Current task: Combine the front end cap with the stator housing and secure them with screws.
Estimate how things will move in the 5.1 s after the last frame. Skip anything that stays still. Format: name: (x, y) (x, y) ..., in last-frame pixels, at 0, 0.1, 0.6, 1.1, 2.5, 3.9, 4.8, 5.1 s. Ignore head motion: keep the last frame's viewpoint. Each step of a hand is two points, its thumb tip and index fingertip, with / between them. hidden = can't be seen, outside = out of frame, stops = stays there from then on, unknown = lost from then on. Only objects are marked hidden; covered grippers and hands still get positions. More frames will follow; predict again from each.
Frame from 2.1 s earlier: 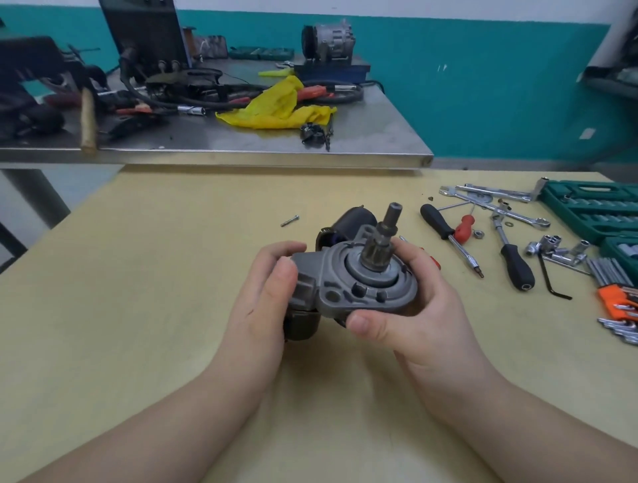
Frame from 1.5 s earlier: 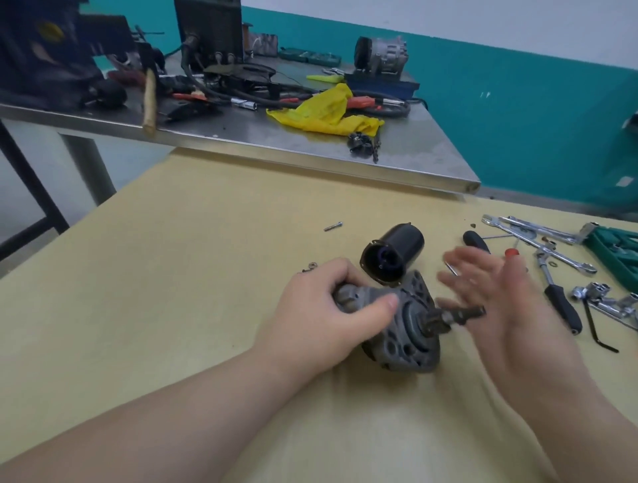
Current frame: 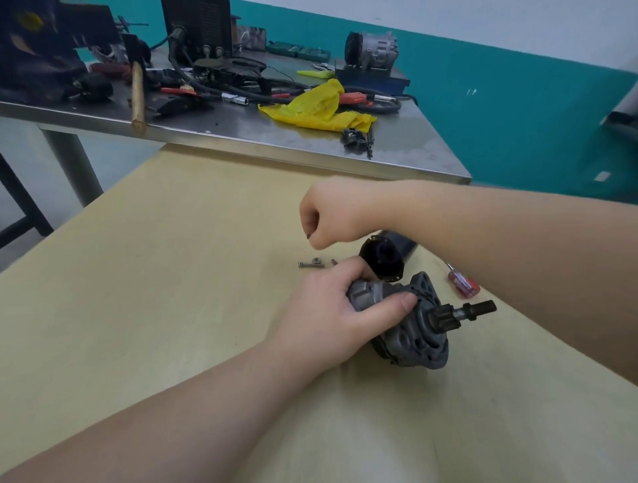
black-handled screwdriver: (558, 290) (558, 290) (558, 290) (558, 290) (558, 290) (476, 262) (461, 267) (459, 236)
small metal screw: (309, 237) (329, 230) hidden hidden hidden hidden hidden hidden
left hand: (412, 295)/(384, 289) (412, 296)/(383, 287) (410, 299)/(396, 288) (407, 297)/(401, 286) (384, 273)/(364, 301) (379, 274)/(390, 271) (388, 274)/(389, 279) (391, 273)/(385, 276)
right hand: (317, 240)/(314, 239) (325, 224)/(312, 220) (398, 265)/(396, 261) (402, 265)/(400, 267) (548, 243)/(529, 239) (475, 269)/(481, 233) (498, 242)/(507, 223) (498, 226)/(495, 185)

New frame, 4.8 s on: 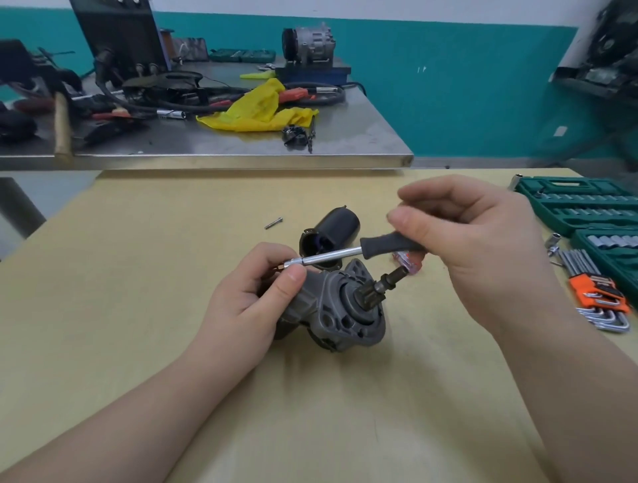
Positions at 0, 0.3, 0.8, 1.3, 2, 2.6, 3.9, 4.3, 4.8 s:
black-handled screwdriver: (367, 248) (353, 218) (381, 215) (379, 220) (374, 216) (367, 203) stops
left hand: (297, 268)/(304, 272) (299, 266)/(302, 270) (301, 285)/(294, 277) (301, 286)/(295, 274) (301, 277)/(295, 270) (299, 273)/(293, 273) (307, 299)/(304, 268) (309, 299)/(306, 270) (305, 290)/(305, 270)
right hand: (393, 218)/(400, 198) (382, 203)/(379, 162) (407, 189)/(469, 135) (395, 197)/(463, 140) (384, 194)/(458, 131) (384, 171)/(440, 115) (395, 164)/(439, 115) (397, 163)/(443, 110) (401, 160)/(439, 115)

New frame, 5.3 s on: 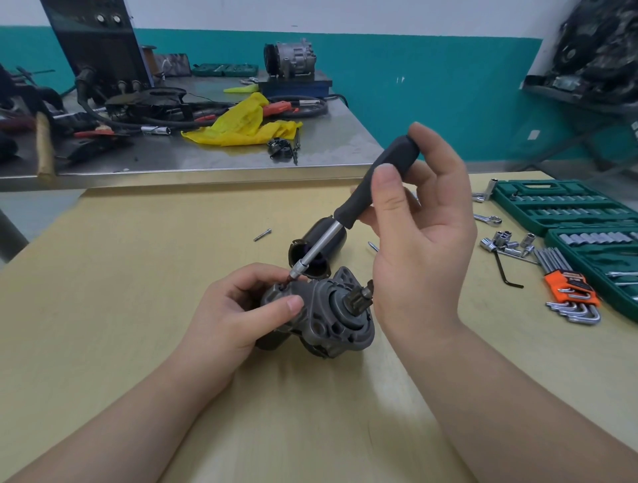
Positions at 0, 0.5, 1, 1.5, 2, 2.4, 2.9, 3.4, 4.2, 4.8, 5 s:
right hand: (382, 176)/(407, 139) (393, 179)/(408, 140) (397, 181)/(407, 138) (384, 180)/(404, 128) (376, 178)/(405, 131) (373, 180)/(405, 130) (372, 177)/(404, 133) (368, 174)/(411, 123) (376, 174)/(404, 134) (388, 174)/(403, 138) (385, 177)/(403, 139)

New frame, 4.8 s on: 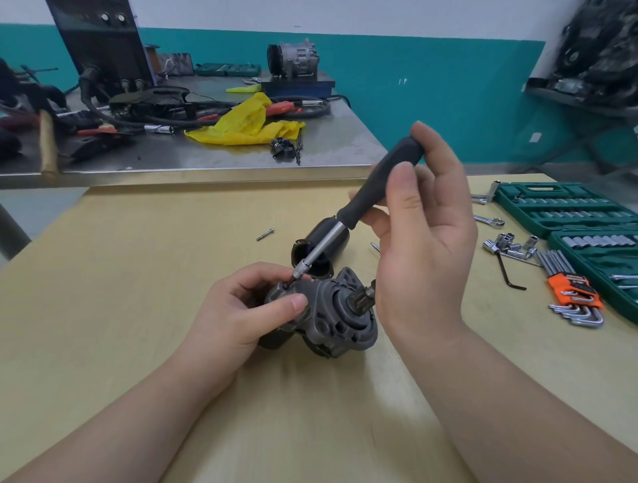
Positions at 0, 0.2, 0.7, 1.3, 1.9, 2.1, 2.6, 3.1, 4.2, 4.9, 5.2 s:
right hand: (394, 175)/(409, 139) (391, 177)/(409, 140) (386, 173)/(411, 136) (393, 175)/(409, 135) (386, 180)/(411, 138) (379, 174)/(411, 137) (390, 181)/(409, 141) (398, 183)/(410, 144) (390, 176)/(408, 143) stops

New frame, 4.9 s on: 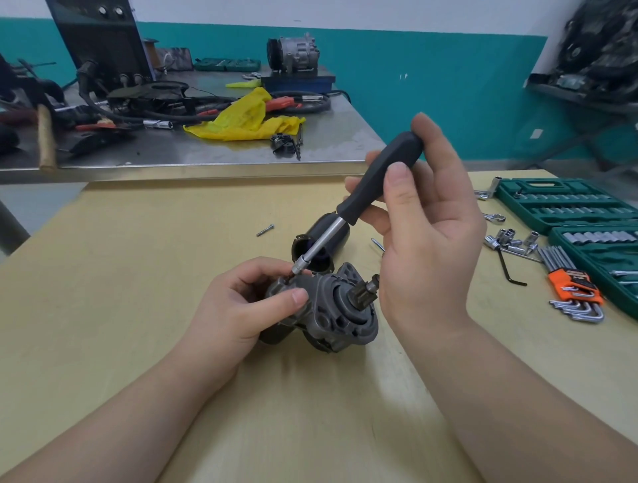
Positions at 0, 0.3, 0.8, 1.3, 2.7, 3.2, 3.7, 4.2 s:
black-handled screwdriver: (350, 209) (350, 209) (354, 212) (350, 210) (338, 205) (337, 204) (338, 207) (345, 208)
left hand: (302, 292)/(301, 273) (302, 291)/(303, 273) (301, 292)/(301, 274) (300, 291)/(302, 274) (302, 298)/(301, 272) (303, 296)/(300, 274) (322, 313)/(305, 271) (335, 332)/(313, 266)
right hand: (392, 173)/(411, 130) (395, 172)/(408, 132) (386, 169)/(411, 140) (382, 170)/(407, 140) (371, 164)/(389, 118) (370, 161)/(365, 127) (380, 154)/(361, 129) (380, 157)/(374, 151)

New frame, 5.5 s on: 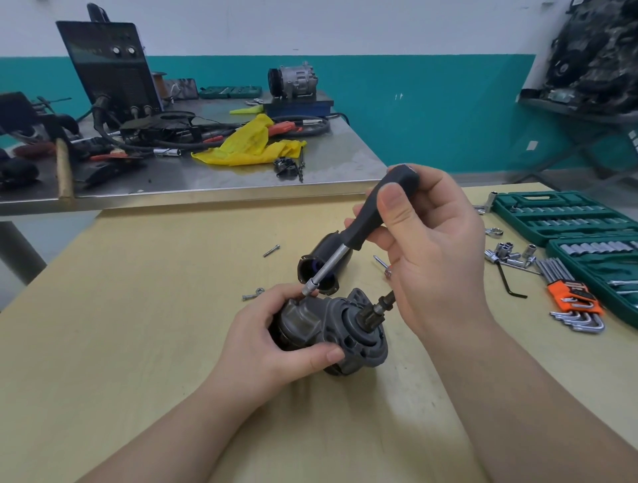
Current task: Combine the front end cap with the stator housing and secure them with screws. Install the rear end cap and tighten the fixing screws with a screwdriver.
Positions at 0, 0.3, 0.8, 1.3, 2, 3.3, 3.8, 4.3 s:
gray starter front end cap assembly with solenoid: (331, 329) (330, 327) (335, 329) (332, 330) (293, 300) (262, 310) (258, 315) (253, 320)
black-handled screwdriver: (354, 235) (417, 208) (411, 240) (375, 266) hidden (388, 267) stops
black cylindrical stator housing: (325, 262) (325, 262) (325, 262) (325, 262) hidden (324, 261) (340, 266) (353, 290)
left hand: (343, 347)/(320, 287) (342, 340)/(321, 286) (346, 368)/(328, 298) (343, 346)/(324, 303) (274, 283)/(301, 279) (212, 273)/(278, 272) unknown
right hand: (384, 185)/(387, 181) (454, 168)/(454, 173) (417, 218)/(433, 219) (384, 282)/(366, 268) (338, 260)/(323, 242) (311, 278)/(317, 239) (369, 278)/(337, 246) (382, 283)/(343, 265)

